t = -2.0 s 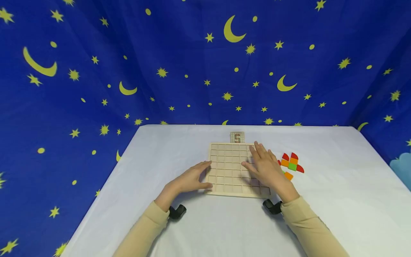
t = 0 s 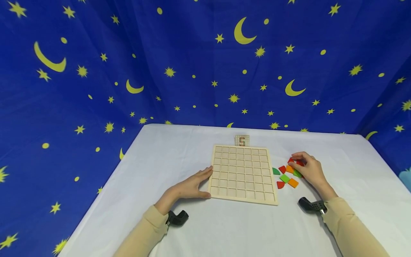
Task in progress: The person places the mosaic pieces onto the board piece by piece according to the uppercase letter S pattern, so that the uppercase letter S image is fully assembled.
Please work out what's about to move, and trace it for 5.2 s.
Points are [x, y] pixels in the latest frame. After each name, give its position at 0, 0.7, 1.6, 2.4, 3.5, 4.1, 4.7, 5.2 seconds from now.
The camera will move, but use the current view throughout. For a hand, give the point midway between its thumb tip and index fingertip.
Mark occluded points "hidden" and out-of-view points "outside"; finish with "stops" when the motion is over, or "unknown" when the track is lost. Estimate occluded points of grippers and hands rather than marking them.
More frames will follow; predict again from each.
red quarter-circle mosaic piece: [291, 161] [284, 138] [249, 146] [247, 155] stops
right hand: [291, 159] [285, 138] [247, 145] [244, 155] [261, 130] [298, 148] [291, 168] [291, 163]

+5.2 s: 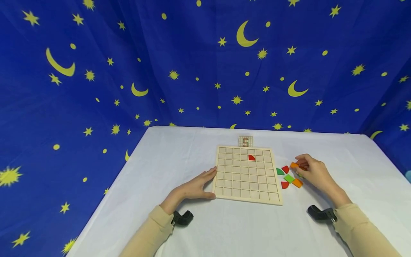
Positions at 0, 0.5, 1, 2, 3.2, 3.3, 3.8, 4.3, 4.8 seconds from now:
orange square mosaic piece: [294, 166] [282, 147] [253, 144] [243, 152] [244, 157] stops
right hand: [294, 163] [281, 145] [253, 142] [242, 151] [244, 147] [246, 144] [284, 137] [307, 150] [305, 159]

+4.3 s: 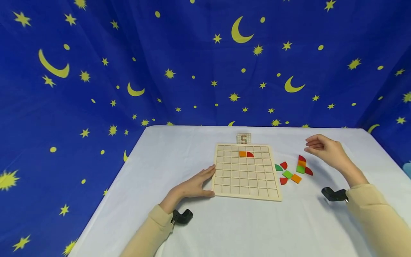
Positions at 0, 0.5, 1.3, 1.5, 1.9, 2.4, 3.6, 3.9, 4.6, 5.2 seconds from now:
red quarter-circle mosaic piece: [302, 158] [301, 159] [299, 157] [298, 157] [295, 156] [295, 143] [240, 144] [237, 146] [234, 153] [234, 154]
right hand: [305, 146] [303, 155] [296, 158] [295, 157] [293, 156] [292, 143] [237, 144] [234, 146] [231, 153] [230, 154]

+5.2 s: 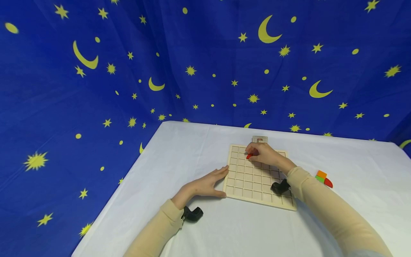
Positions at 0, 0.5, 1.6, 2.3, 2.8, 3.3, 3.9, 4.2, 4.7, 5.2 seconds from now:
light green square mosaic piece: [320, 179] [320, 179] [320, 179] [320, 179] [320, 179] [320, 179] [319, 179] [320, 178] [322, 171] [309, 154]
right hand: [246, 156] [246, 146] [334, 145] [328, 169] [322, 179] [320, 180] [317, 179] [317, 179] [321, 170] [307, 154]

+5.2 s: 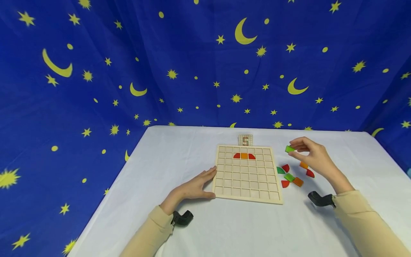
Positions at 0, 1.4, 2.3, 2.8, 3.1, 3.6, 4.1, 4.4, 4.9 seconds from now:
light green square mosaic piece: [290, 149] [237, 159] stops
right hand: [288, 149] [235, 158] [233, 160] [252, 136] [283, 141] [314, 155] [309, 170] stops

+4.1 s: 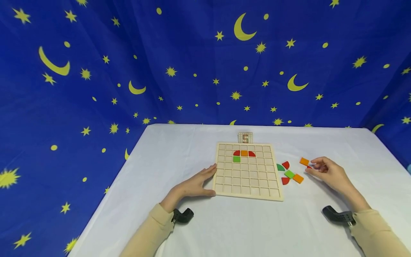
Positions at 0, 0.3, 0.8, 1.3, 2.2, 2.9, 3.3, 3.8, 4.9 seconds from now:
red quarter-circle mosaic piece: [310, 168] [310, 168] [309, 168] [308, 168] [308, 162] [270, 148] [243, 154] [239, 154] [236, 165]
right hand: [309, 167] [308, 167] [307, 167] [304, 166] [307, 161] [269, 148] [241, 154] [236, 155] [234, 166]

